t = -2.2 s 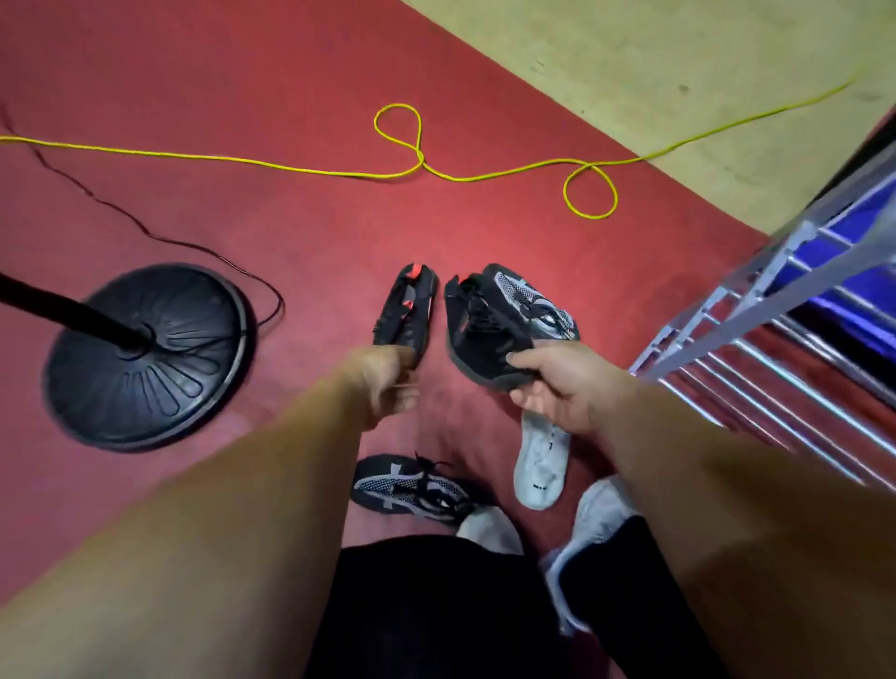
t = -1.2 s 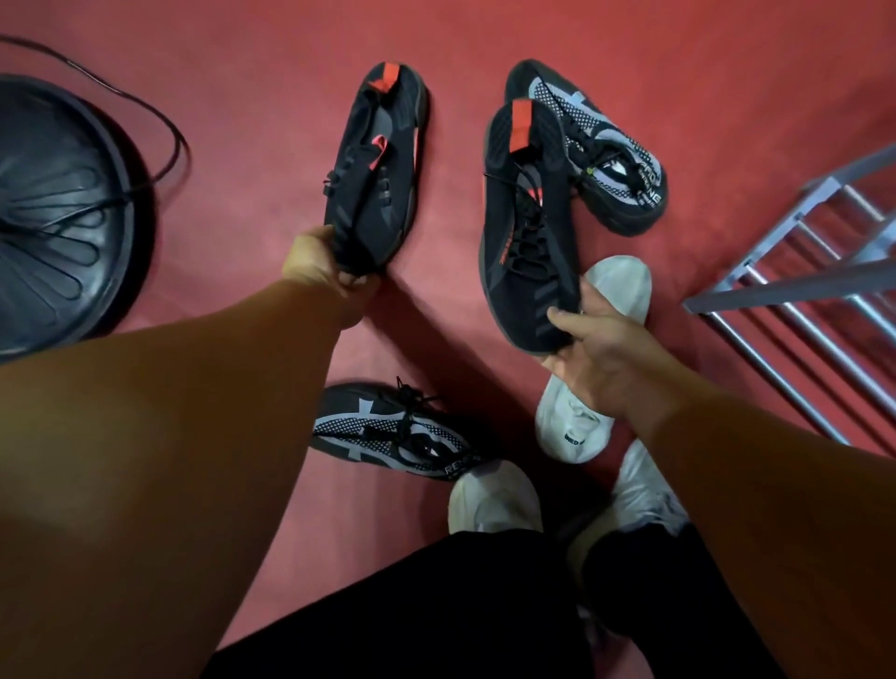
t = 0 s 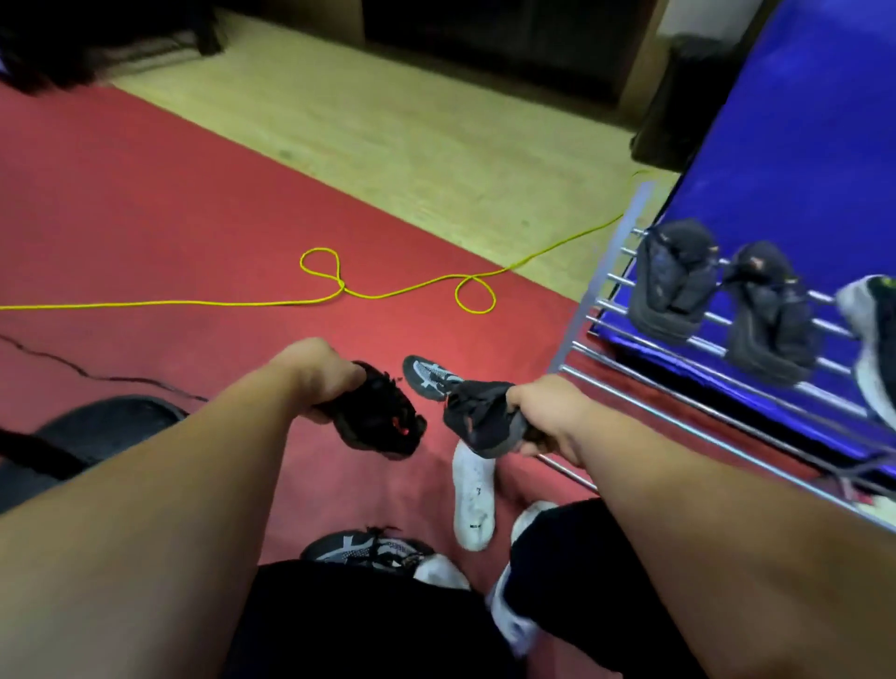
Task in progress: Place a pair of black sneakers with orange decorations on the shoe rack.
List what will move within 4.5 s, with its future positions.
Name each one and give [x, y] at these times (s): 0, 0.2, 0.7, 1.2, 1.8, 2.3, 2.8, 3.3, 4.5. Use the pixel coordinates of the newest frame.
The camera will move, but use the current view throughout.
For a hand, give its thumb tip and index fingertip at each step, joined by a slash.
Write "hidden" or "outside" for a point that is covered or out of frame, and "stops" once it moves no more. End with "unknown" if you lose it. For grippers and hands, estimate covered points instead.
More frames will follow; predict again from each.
black sneaker with orange tabs: [375, 412] [428, 415] [641, 474] [667, 403] [642, 360] [636, 374] [639, 347] [621, 356] [618, 356]
black sneaker with orange tabs: [484, 416] [562, 441] [825, 549] [836, 485] [734, 403] [705, 409] [698, 390] [684, 397] [684, 386]
left hand: [354, 380]/[343, 391] [404, 364]/[396, 374] [600, 400]/[602, 404] [601, 404]/[617, 408] [617, 404]/[626, 395] [608, 412]/[621, 400] [625, 368]/[625, 371] [608, 380]/[613, 378] [705, 466]/[703, 471]
right hand: [513, 414]/[508, 414] [608, 430]/[602, 434] [888, 548]/[871, 555] [871, 531]/[851, 515] [740, 439]/[740, 409] [709, 443]/[711, 412] [702, 405]/[705, 390] [683, 425]/[693, 405] [878, 517]/[836, 518]

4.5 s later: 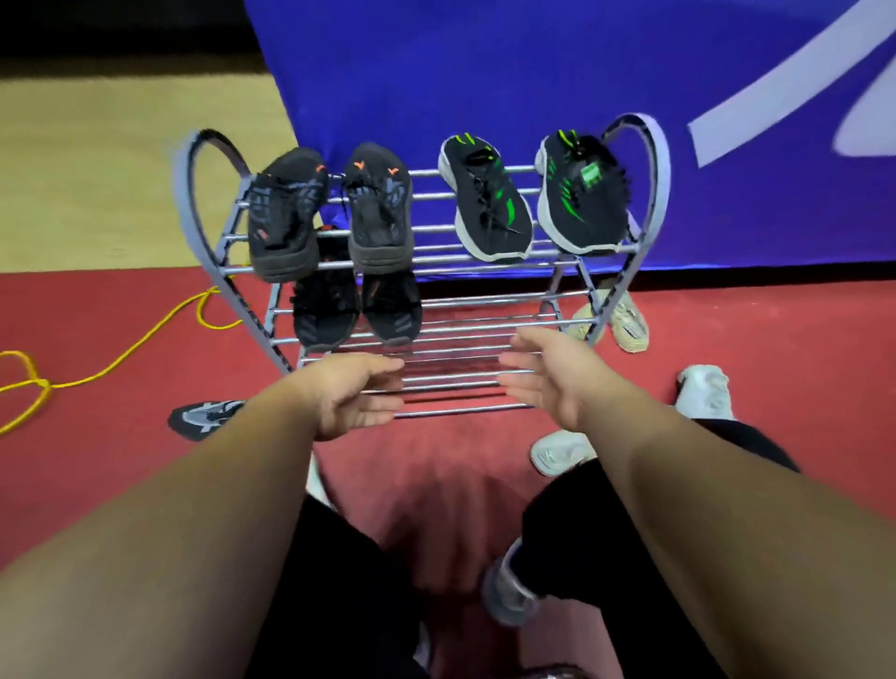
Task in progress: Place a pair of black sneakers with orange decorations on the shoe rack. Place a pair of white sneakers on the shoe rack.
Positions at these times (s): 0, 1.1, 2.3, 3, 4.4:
white sneaker: [316, 483] [316, 483] [313, 484] [416, 422] [842, 454]
left hand: [401, 366]/[404, 370] [276, 504]/[283, 504] [318, 493]/[323, 507] [352, 427]/[366, 422] [683, 379]/[670, 387]
right hand: [517, 332]/[504, 347] [338, 457]/[341, 479] [335, 449]/[343, 481] [501, 357]/[497, 385] [873, 480]/[888, 481]

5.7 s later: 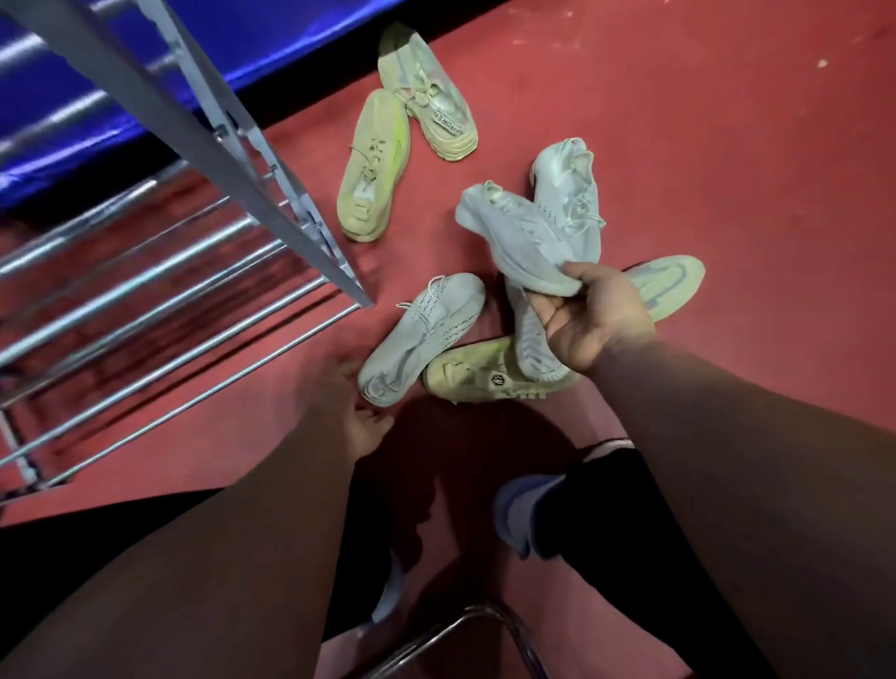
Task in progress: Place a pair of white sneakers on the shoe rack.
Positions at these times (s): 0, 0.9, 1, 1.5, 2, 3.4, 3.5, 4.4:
white sneaker: [518, 239] [528, 256] [526, 258] [555, 240] [610, 244] [473, 617] outside outside
white sneaker: [536, 336] [536, 336] [536, 336] [536, 336] [536, 296] outside outside hidden
left hand: [372, 360]/[386, 368] [359, 341]/[386, 358] [365, 334]/[384, 352] [499, 355]/[510, 368] [544, 327]/[549, 348] outside unknown
right hand: [553, 273]/[535, 263] [564, 279]/[545, 271] [563, 280]/[544, 272] [597, 266]/[575, 257] [648, 277]/[627, 266] [593, 624]/[544, 521] outside/[495, 602] [140, 653]/[158, 486]

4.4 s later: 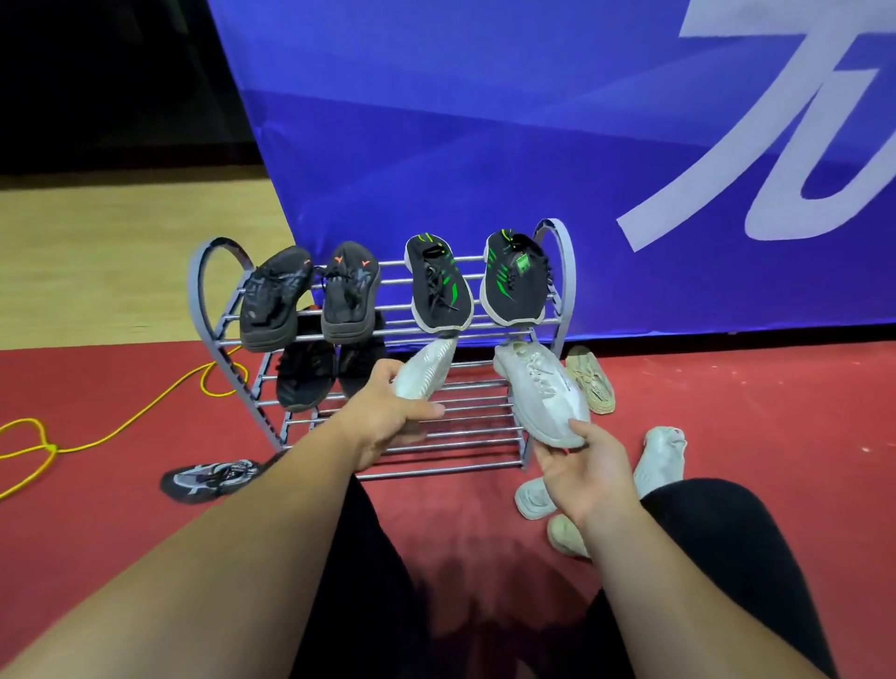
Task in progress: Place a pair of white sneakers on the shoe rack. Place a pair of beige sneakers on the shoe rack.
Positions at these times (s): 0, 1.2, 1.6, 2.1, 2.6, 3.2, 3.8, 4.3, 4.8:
white sneaker: [542, 393] [508, 351] [497, 360] [500, 357] [510, 356] stops
white sneaker: [423, 371] [452, 366] [454, 365] [457, 361] stops
left hand: [445, 412]/[417, 378] [467, 400]/[443, 368] [470, 385]/[451, 369] [476, 376]/[448, 366] [479, 370]/[450, 358] [516, 386]/[515, 380] [739, 411]/[689, 389] [684, 420]/[674, 389] [645, 429]/[635, 408]
right hand: [560, 426]/[555, 409] [509, 370]/[513, 357] [499, 390]/[498, 399] [510, 386]/[513, 387] [520, 384]/[512, 386] [622, 378]/[613, 389] outside outside/[877, 487] [758, 426]/[750, 448]

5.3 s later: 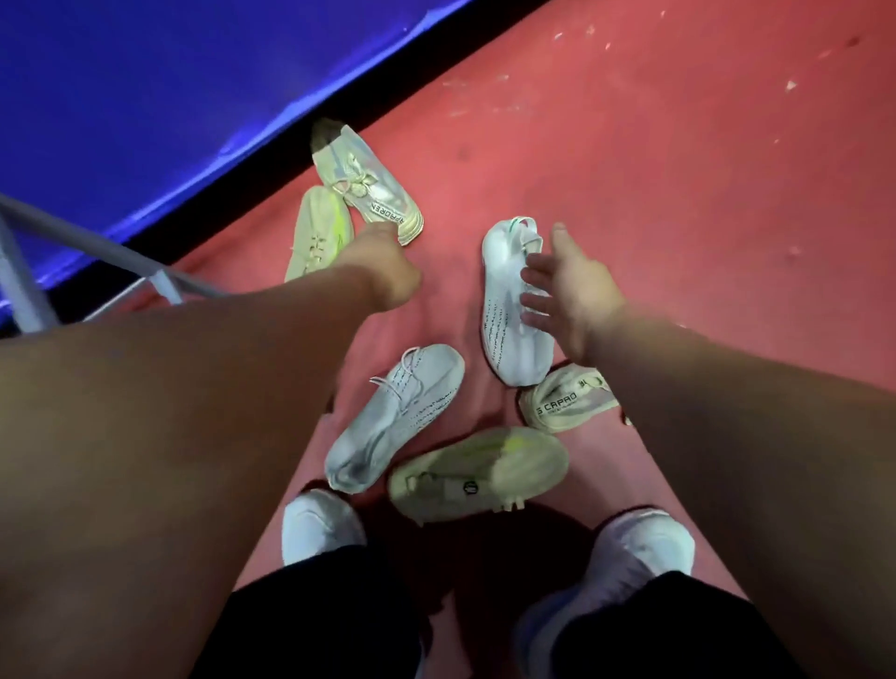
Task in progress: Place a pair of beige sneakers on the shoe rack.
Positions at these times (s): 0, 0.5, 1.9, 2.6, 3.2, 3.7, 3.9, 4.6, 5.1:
beige sneaker with gray stripes: [367, 181] [367, 176] [432, 266] [422, 294] hidden hidden hidden outside outside
beige sneaker with gray stripes: [571, 398] [571, 398] [602, 376] [592, 385] hidden hidden hidden outside [17, 662]
left hand: [411, 268]/[390, 224] [423, 258]/[404, 209] [449, 317]/[432, 317] [430, 282]/[422, 298] unknown
right hand: [548, 225]/[518, 264] [501, 268]/[496, 307] [632, 338]/[652, 341] [607, 334]/[614, 350] unknown

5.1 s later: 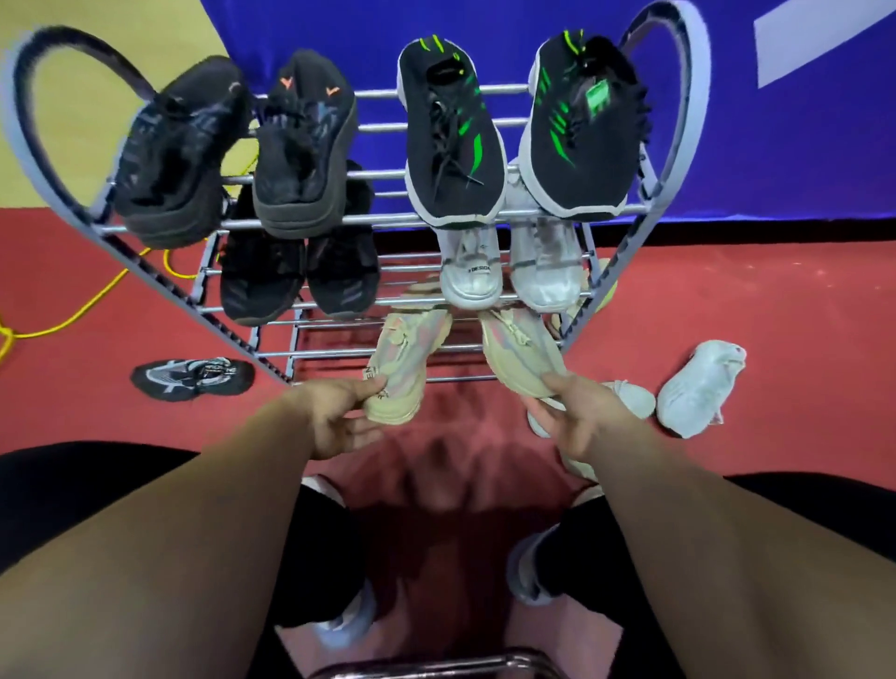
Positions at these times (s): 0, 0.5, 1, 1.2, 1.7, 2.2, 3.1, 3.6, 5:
beige sneaker with gray stripes: [406, 364] [423, 333] [464, 335] [466, 334] [466, 327] [466, 327] [466, 327] [466, 327] hidden
beige sneaker with gray stripes: [524, 353] [522, 334] [523, 334] [526, 333] [538, 326] stops
tan sneaker with neon yellow stripe: [580, 465] [580, 465] [580, 465] [580, 465] [580, 465] [580, 465] [580, 465] [618, 478] [666, 367]
left hand: [393, 384]/[391, 394] [423, 367]/[421, 367] [467, 342]/[455, 344] [468, 341]/[453, 341] [475, 352]/[468, 359] [573, 389]/[548, 393] [682, 422]/[667, 401] [620, 452]/[599, 448] unknown
right hand: [536, 377]/[531, 372] [519, 357]/[522, 358] [528, 353]/[528, 354] [534, 350]/[536, 351] [545, 358]/[540, 355] [806, 426]/[787, 426] [842, 427]/[829, 430] [719, 482]/[730, 483] [704, 385]/[698, 389]

